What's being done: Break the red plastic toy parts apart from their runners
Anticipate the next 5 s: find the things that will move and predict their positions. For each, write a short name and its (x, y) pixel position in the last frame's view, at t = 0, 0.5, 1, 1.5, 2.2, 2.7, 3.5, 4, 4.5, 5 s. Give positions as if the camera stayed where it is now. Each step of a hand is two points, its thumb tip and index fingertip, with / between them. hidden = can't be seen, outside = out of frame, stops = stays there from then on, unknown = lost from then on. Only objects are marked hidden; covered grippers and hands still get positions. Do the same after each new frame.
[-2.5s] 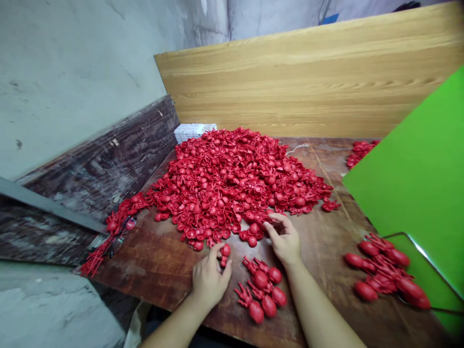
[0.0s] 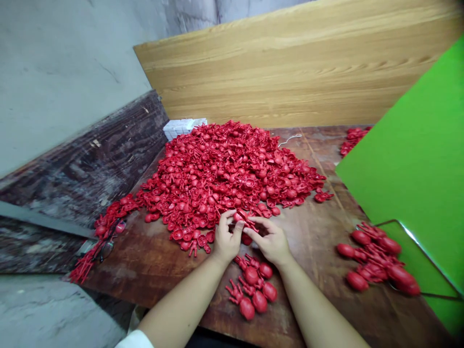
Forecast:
red plastic toy figure: (243, 219) (243, 220) (244, 223) (241, 231) (242, 230) (239, 233) (238, 233) (236, 243) (231, 242) (242, 238)
left hand: (242, 222)/(235, 212) (243, 222)/(235, 213) (245, 229)/(236, 210) (242, 240)/(243, 234) (248, 247)/(243, 236) (248, 247)/(236, 229) (249, 250)/(240, 223) (241, 256)/(241, 239) (206, 234)/(235, 241) (218, 209)/(244, 237)
right hand: (246, 230)/(247, 219) (247, 228)/(246, 217) (250, 229)/(248, 221) (248, 236)/(241, 225) (247, 235)/(241, 227) (246, 238)/(239, 231) (245, 238)/(237, 234) (243, 246)/(235, 247) (238, 246)/(229, 247) (247, 245)/(240, 239)

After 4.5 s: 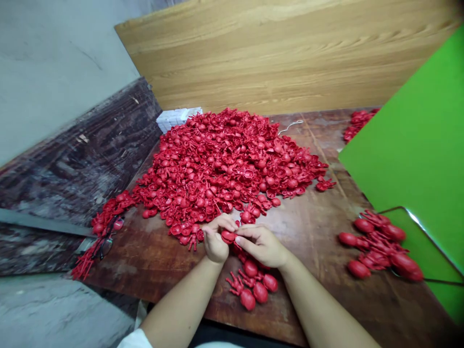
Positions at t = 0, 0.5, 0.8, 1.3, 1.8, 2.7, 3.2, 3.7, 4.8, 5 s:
red plastic toy figure: (230, 237) (241, 233) (248, 228) (222, 210) (240, 174) (255, 175) (251, 178) (249, 182) (257, 176) (256, 178)
left hand: (204, 230)/(234, 235) (214, 204)/(243, 232) (207, 192)/(249, 229) (143, 196)/(218, 207) (248, 185)/(228, 160) (254, 202)/(256, 159) (246, 192)/(254, 162) (251, 197)/(254, 163) (250, 189)/(251, 160) (249, 190)/(252, 160)
right hand: (237, 241)/(229, 241) (247, 239)/(239, 234) (256, 231)/(254, 221) (240, 214)/(232, 208) (251, 183)/(248, 174) (258, 180)/(256, 162) (253, 183)/(246, 172) (252, 181)/(246, 168) (261, 188)/(262, 168) (258, 191)/(260, 172)

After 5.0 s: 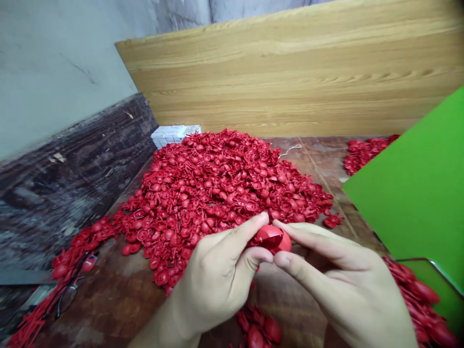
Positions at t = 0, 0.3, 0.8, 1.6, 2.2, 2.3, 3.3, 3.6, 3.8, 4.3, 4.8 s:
red plastic toy figure: (271, 239) (274, 242) (277, 241) (267, 244) (258, 252) (261, 254) (265, 249) (281, 279) (290, 288) (295, 283) (279, 221)
left hand: (262, 256)/(266, 216) (267, 253)/(269, 226) (266, 255)/(270, 224) (268, 255)/(272, 229) (275, 259)/(268, 229) (278, 263)/(272, 232) (279, 264)/(278, 229) (312, 307)/(295, 255) (335, 327)/(314, 273) (318, 306)/(307, 260) (277, 254)/(270, 209)
right hand: (275, 258)/(275, 229) (272, 260)/(278, 232) (277, 262)/(282, 234) (262, 256)/(266, 225) (270, 252)/(263, 231) (270, 253)/(265, 230) (275, 247)/(272, 247) (259, 332)/(268, 213) (261, 311)/(260, 241) (266, 287)/(265, 236) (285, 226)/(283, 205)

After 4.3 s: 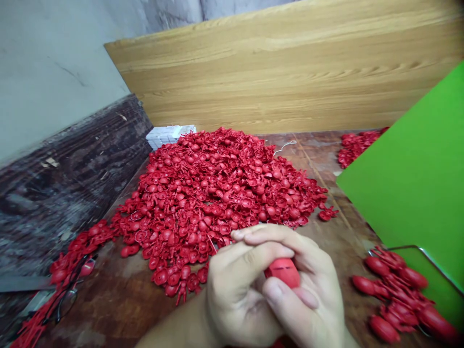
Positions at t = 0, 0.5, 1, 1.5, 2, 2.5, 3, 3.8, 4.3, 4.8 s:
red plastic toy figure: (283, 274) (270, 216) (272, 226) (264, 232) (267, 233) (268, 235) (263, 249) (258, 263) (278, 277) (266, 249)
left hand: (304, 294)/(293, 251) (268, 248)/(260, 205) (252, 244)/(262, 212) (254, 247)/(257, 205) (268, 255)/(265, 213) (267, 259)/(267, 215) (272, 267)/(262, 241) (285, 291)/(280, 244) (303, 305)/(304, 275) (269, 285)/(264, 233)
right hand: (256, 279)/(255, 230) (275, 221)/(274, 200) (267, 239)/(268, 212) (263, 248)/(263, 216) (271, 244)/(274, 212) (270, 246)/(275, 215) (272, 262)/(264, 227) unknown

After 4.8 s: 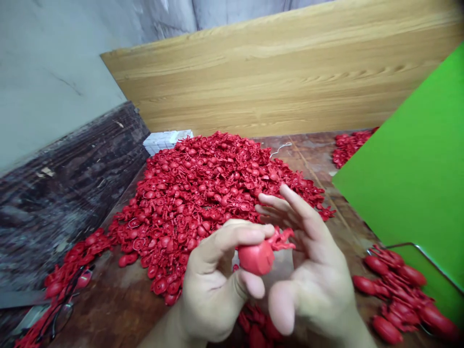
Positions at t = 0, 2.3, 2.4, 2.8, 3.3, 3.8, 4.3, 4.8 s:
red plastic toy figure: (262, 254) (278, 269) (284, 260) (276, 270) (269, 264) (286, 281) (286, 285) (285, 287)
left hand: (266, 291)/(260, 238) (269, 293)/(258, 235) (267, 279)/(252, 226) (283, 279)/(279, 253) (284, 299)/(275, 260) (296, 307)/(274, 285) (289, 293)/(262, 304) (301, 307)/(265, 311)
right hand: (275, 325)/(288, 193) (259, 280)/(241, 265) (262, 279)/(247, 266) (257, 330)/(268, 264) (245, 336)/(277, 201) outside/(268, 240) outside/(278, 281) outside/(272, 280)

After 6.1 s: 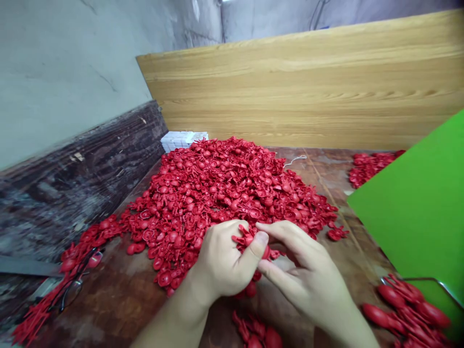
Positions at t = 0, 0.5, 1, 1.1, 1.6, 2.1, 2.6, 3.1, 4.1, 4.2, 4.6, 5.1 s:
red plastic toy figure: (254, 245) (270, 258) (266, 263) (269, 269) (269, 289) outside outside outside hidden hidden hidden hidden
left hand: (262, 236)/(248, 257) (283, 257)/(267, 271) (281, 262)/(265, 275) (289, 272)/(266, 279) (285, 293)/(263, 301) outside outside unknown
right hand: (259, 257)/(258, 229) (293, 327)/(252, 222) (253, 314)/(245, 238) (257, 344)/(248, 236) outside/(253, 228) unknown

